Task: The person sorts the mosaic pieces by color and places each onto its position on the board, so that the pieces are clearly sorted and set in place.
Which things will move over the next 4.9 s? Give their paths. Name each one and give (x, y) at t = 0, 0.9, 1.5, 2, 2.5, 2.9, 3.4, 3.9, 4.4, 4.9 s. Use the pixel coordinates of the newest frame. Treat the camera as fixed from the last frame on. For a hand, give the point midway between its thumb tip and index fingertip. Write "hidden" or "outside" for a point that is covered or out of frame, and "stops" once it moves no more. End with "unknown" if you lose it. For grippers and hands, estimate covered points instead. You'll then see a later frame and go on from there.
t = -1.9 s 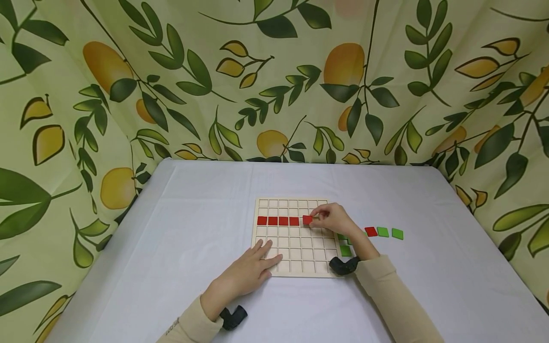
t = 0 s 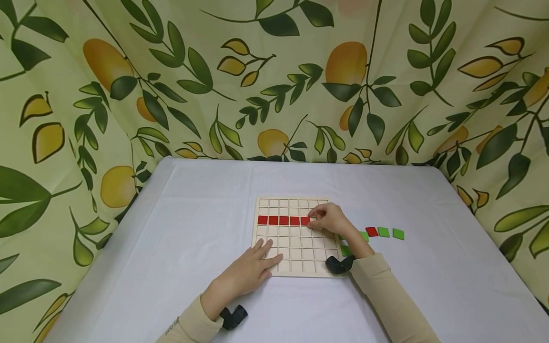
right hand: (311, 223) (317, 226) (329, 227) (336, 230) (346, 233) (353, 232) (364, 234) (373, 234) (379, 234) (380, 234)

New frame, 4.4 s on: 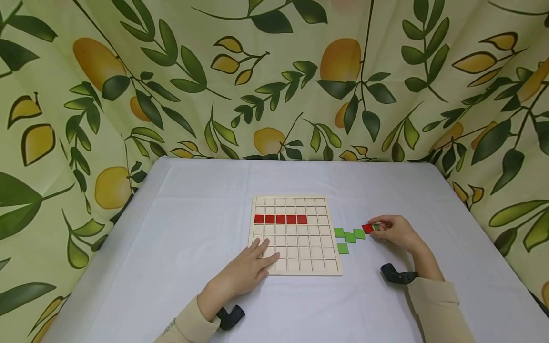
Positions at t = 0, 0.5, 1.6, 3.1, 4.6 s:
red square tile: (368, 229) (368, 228) (367, 226) (347, 224) (328, 222)
right hand: (375, 231) (376, 231) (375, 230) (354, 228) (336, 224)

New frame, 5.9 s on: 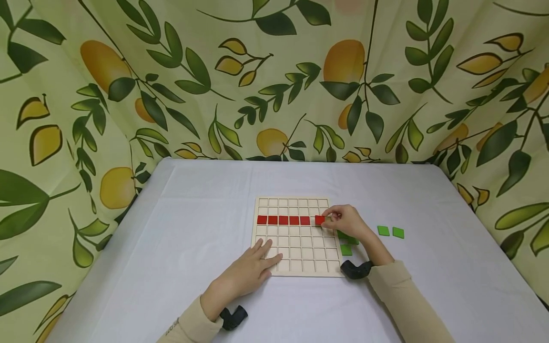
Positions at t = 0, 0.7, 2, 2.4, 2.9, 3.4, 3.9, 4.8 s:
right hand: (327, 223) (323, 222) (321, 223) (322, 223) (326, 227) (331, 231) (337, 236) (344, 244)

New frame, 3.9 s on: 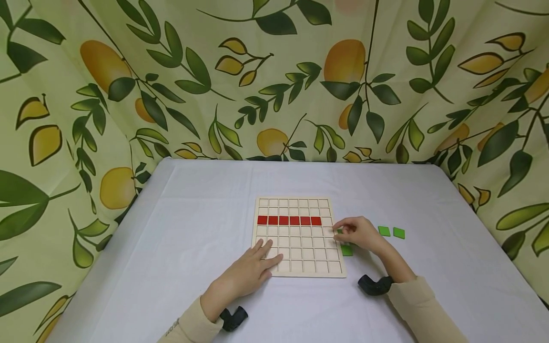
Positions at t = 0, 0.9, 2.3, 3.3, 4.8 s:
green square tile: (347, 251) (347, 251) (348, 251) (346, 250) (336, 242)
right hand: (337, 236) (345, 244) (352, 256) (353, 256) (343, 245)

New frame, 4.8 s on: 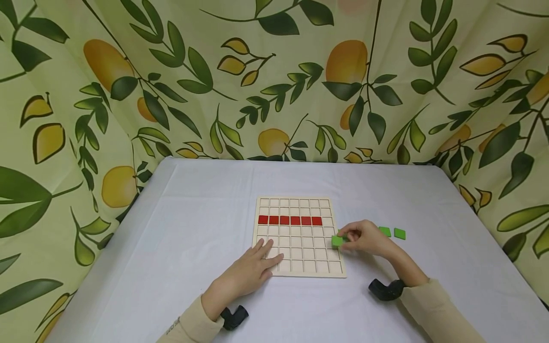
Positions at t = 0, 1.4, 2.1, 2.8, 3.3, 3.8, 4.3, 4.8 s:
green square tile: (337, 242) (321, 232) (313, 228) (303, 227) (293, 226) (285, 225) (278, 224) (272, 226)
right hand: (344, 246) (327, 237) (318, 233) (308, 230) (297, 230) (289, 230) (282, 228) (275, 229)

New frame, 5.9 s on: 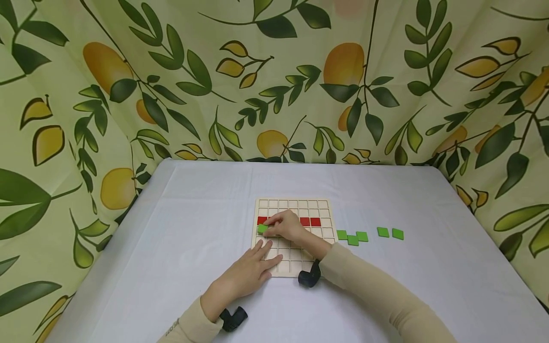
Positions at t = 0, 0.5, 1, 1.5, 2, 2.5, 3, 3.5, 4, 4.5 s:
right hand: (265, 233) (263, 233) (264, 234) (266, 232) (273, 229) (283, 230) (292, 234) (304, 233) (314, 232) (327, 233)

